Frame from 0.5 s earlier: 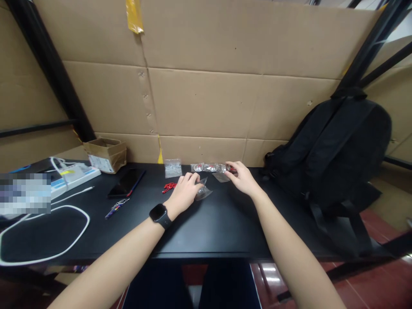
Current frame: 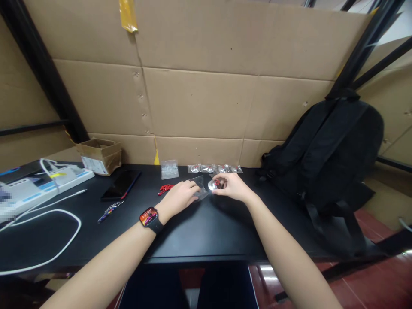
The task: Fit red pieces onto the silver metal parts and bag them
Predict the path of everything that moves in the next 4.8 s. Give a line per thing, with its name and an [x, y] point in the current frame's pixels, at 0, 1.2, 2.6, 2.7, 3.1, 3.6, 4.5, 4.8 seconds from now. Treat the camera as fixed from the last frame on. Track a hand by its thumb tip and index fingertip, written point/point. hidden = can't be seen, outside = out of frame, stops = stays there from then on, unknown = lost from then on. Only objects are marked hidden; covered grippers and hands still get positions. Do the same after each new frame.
small clear plastic bag: [201, 188] [195, 186] [195, 183] [194, 182] [196, 187] [195, 188] [197, 190] [201, 192]
silver disc assembly with red fittings: [215, 185] [207, 192] [205, 188] [204, 188] [200, 185] [200, 189] [201, 185] [200, 186]
left hand: [199, 197]/[199, 194] [196, 193]/[195, 197] [198, 203]/[202, 201] [198, 204]/[202, 202] [194, 207]/[202, 203] [195, 210]/[203, 206] [193, 209]/[201, 207] [192, 201]/[199, 195]
right hand: [214, 193]/[213, 183] [201, 200]/[204, 194] [205, 193]/[207, 190] [204, 193]/[207, 189] [199, 189]/[202, 183] [201, 194]/[200, 185] [200, 189]/[201, 182] [212, 183]/[207, 183]

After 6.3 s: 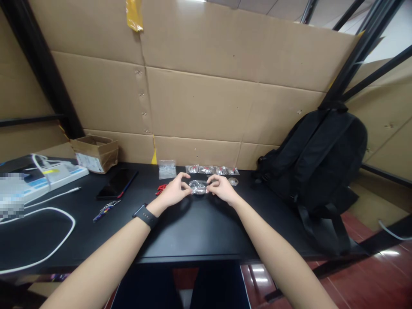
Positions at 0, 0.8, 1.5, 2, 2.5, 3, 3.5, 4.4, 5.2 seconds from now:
small clear plastic bag: [199, 187] [201, 187] [200, 193] [198, 187] [198, 182] [189, 164] [179, 168] stops
silver disc assembly with red fittings: [199, 188] [201, 188] [201, 193] [198, 188] [198, 182] [189, 164] [179, 169] stops
small clear plastic bag: [217, 178] [217, 178] [217, 178] [217, 178] hidden hidden hidden [209, 181] [210, 182]
left hand: [192, 191]/[190, 180] [193, 193]/[198, 177] [193, 200]/[195, 194] [193, 187]/[193, 191] [196, 186]/[195, 184] [174, 175]/[174, 176] [170, 177]/[169, 177] [162, 178]/[163, 179] [170, 190]/[170, 188]
right hand: [207, 189]/[208, 185] [210, 189]/[209, 181] [211, 197]/[203, 191] [202, 191]/[198, 189] [197, 193]/[196, 185] [192, 169]/[191, 160] [186, 165]/[188, 160] [216, 179]/[216, 175] [232, 184]/[230, 178]

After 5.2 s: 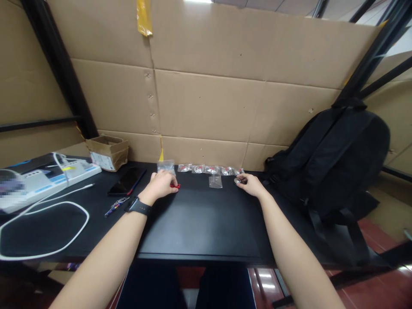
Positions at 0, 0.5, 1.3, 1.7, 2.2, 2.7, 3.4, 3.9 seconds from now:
round silver metal disc: [240, 180] [241, 175] [209, 181] [206, 182] [204, 184] [204, 191] [202, 198] [199, 197]
small red piece: [177, 186] [179, 186] [206, 180] [206, 182] [206, 184] [205, 190] [203, 194] [199, 194]
left hand: [177, 189]/[176, 187] [177, 188]/[177, 190] [205, 183]/[206, 184] [204, 184]/[204, 186] [204, 183]/[205, 188] [202, 184]/[206, 185] [204, 194]/[204, 197] [197, 194]/[198, 196]
right hand: [238, 185]/[236, 179] [237, 177]/[237, 170] [210, 190]/[210, 176] [207, 193]/[207, 178] [209, 186]/[207, 183] [209, 189]/[207, 191] [215, 185]/[214, 181] [218, 183]/[219, 176]

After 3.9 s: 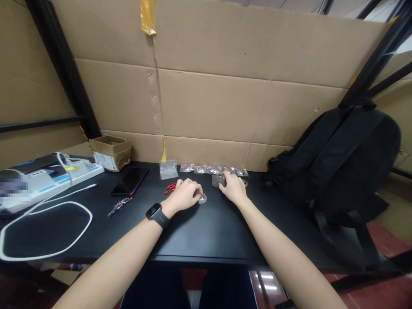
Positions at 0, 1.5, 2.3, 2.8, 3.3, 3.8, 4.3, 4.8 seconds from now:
small clear plastic bag: [218, 181] [218, 194] stops
round silver metal disc: hidden [243, 181] [217, 171] [211, 172] [207, 173] stops
small red piece: hidden [191, 181] [202, 173] [207, 170] hidden hidden hidden hidden
left hand: [200, 195]/[201, 197] [189, 182]/[188, 184] [203, 175]/[205, 174] [206, 172]/[208, 172] [204, 172]/[206, 174] stops
right hand: [221, 184]/[221, 177] [241, 186]/[239, 178] [218, 177]/[219, 168] [208, 179]/[212, 168] [206, 181]/[210, 171] [204, 181]/[209, 172] stops

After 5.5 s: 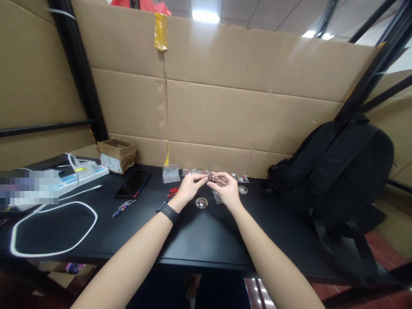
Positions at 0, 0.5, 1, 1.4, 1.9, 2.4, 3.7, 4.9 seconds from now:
round silver metal disc: [210, 177] [209, 176] [209, 178] [209, 178] [209, 179] [210, 179] [212, 182] [210, 209]
small red piece: [207, 176] [205, 177] [206, 178] [207, 178] [209, 179] [210, 178] hidden [211, 206]
left hand: [208, 179]/[210, 177] [206, 178]/[206, 174] [207, 179]/[207, 180] [206, 180]/[207, 179] [209, 180]/[209, 185] [207, 175]/[209, 172] [213, 190]/[212, 183] [197, 198]/[200, 197]
right hand: [209, 184]/[215, 178] [210, 184]/[214, 176] [208, 187]/[213, 177] [208, 186]/[212, 181] [212, 181]/[212, 182] [215, 182]/[213, 183] [212, 184]/[212, 179] [213, 207]/[208, 202]

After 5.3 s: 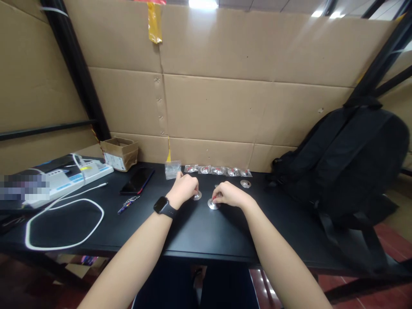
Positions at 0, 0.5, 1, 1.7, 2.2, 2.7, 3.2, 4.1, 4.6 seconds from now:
small clear plastic bag: [220, 192] [220, 192] [220, 192] [220, 192] [228, 191] [227, 189] [219, 187] [212, 193] [208, 191]
round silver metal disc: [197, 195] [208, 180] [210, 173] [211, 175] [235, 171] [241, 172] [241, 174] [221, 189] [219, 189]
round silver metal disc: [213, 203] [213, 178] [213, 174] [212, 176] [236, 171] [242, 172] [242, 174] [222, 190] [220, 189]
left hand: [199, 192]/[196, 195] [206, 177]/[205, 179] [209, 171]/[209, 175] [210, 174]/[210, 175] [220, 196]/[221, 196] [220, 193]/[223, 182] [209, 198]/[225, 192] [212, 202]/[213, 195] [211, 202]/[212, 186]
right hand: [214, 203]/[214, 203] [220, 174]/[219, 177] [214, 175]/[215, 175] [214, 175]/[211, 168] [227, 174]/[229, 163] [232, 177]/[237, 163] [232, 179]/[234, 167] [220, 197]/[215, 186] [218, 198]/[214, 187]

